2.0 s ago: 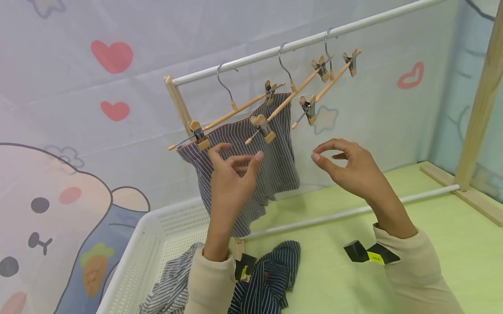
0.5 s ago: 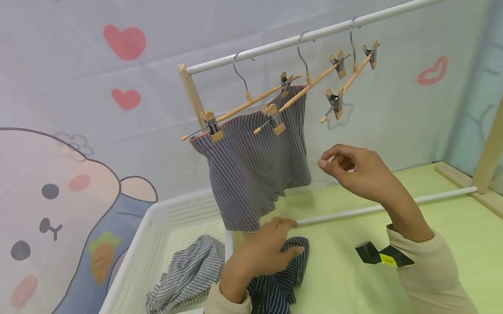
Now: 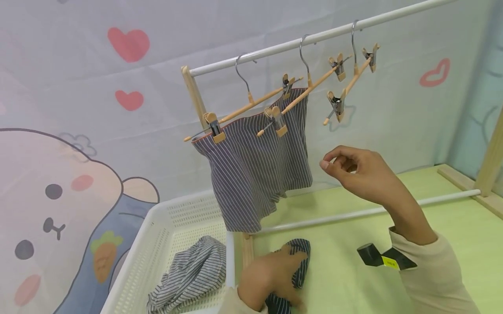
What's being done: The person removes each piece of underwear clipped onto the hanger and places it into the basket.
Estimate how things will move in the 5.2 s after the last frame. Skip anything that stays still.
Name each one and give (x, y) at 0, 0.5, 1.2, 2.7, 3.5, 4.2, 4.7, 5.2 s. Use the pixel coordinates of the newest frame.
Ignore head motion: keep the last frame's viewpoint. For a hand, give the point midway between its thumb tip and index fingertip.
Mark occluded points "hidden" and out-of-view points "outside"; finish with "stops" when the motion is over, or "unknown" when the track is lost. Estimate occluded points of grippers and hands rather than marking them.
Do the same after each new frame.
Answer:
navy striped underwear: (296, 269) (296, 266) (292, 296) (283, 230) (271, 205) (278, 201) (280, 206) (277, 209)
left hand: (309, 270) (302, 281) (287, 286) (283, 211) (261, 198) (287, 205) (283, 207) (276, 204)
right hand: (323, 165) (323, 165) (323, 164) (322, 164) (301, 187) (289, 197) (288, 203) (284, 209)

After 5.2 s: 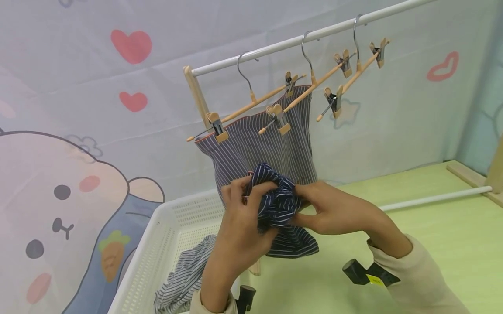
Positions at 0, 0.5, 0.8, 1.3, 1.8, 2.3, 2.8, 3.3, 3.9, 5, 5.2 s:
navy striped underwear: (280, 208) (254, 209) (251, 224) (226, 231) (200, 227) (199, 230) (208, 229) (223, 240) (227, 247) stops
left hand: (280, 203) (260, 203) (244, 202) (219, 202) (201, 204) (196, 208) (204, 206) (222, 209) (218, 199) (221, 175) (221, 171)

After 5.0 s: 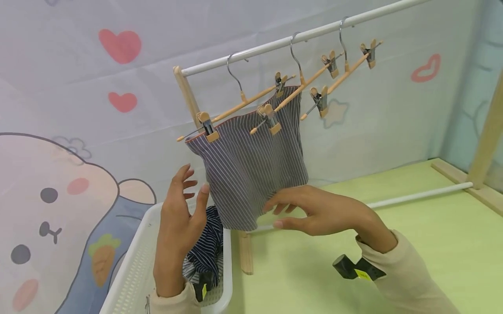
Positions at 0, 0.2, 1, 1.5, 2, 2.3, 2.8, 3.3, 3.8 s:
left hand: (211, 175) (211, 171) (209, 149) (207, 139) (216, 129) (221, 126) (220, 122) stops

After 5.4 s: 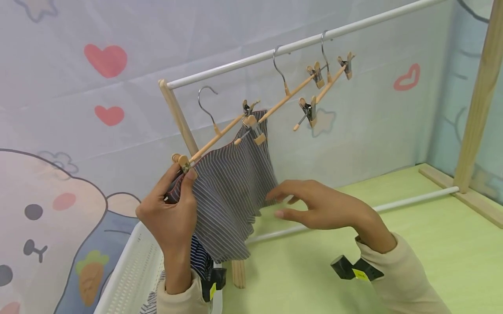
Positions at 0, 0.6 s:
wooden clip hanger: (219, 135) (226, 151)
left hand: (198, 165) (206, 178)
right hand: (277, 205) (281, 193)

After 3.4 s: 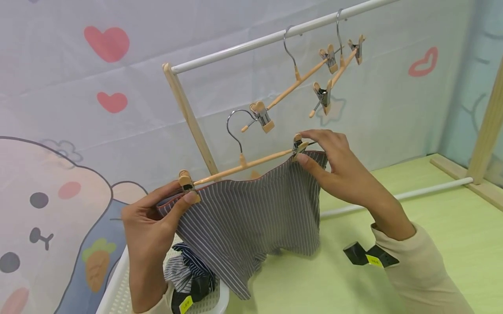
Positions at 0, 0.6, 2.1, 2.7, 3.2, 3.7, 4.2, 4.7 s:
wooden clip hanger: (244, 166) (250, 168) (262, 168) (266, 168) (269, 167) (269, 168) stops
left hand: (202, 187) (205, 188) (214, 190) (218, 190) stops
right hand: (301, 148) (307, 146) (320, 142) (324, 141) (325, 140) (325, 140) (324, 143) (323, 145)

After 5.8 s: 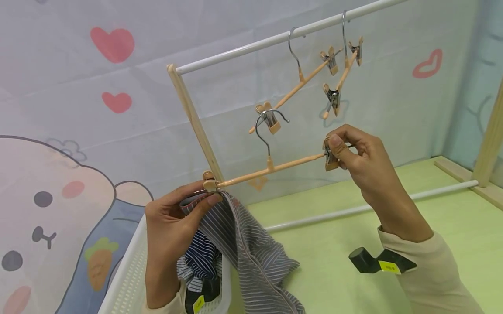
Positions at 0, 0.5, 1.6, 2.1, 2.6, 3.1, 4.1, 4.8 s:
gray striped boxer shorts: (251, 253) (251, 252) (251, 252) (255, 253) (260, 253) (271, 254) (274, 257) (275, 258)
wooden clip hanger: (270, 169) (270, 169) (275, 170) (281, 172) (292, 175) (300, 178) (308, 179) (316, 185)
left hand: (223, 190) (224, 189) (231, 189) (236, 189) (247, 190) (258, 191) (266, 191) (265, 186)

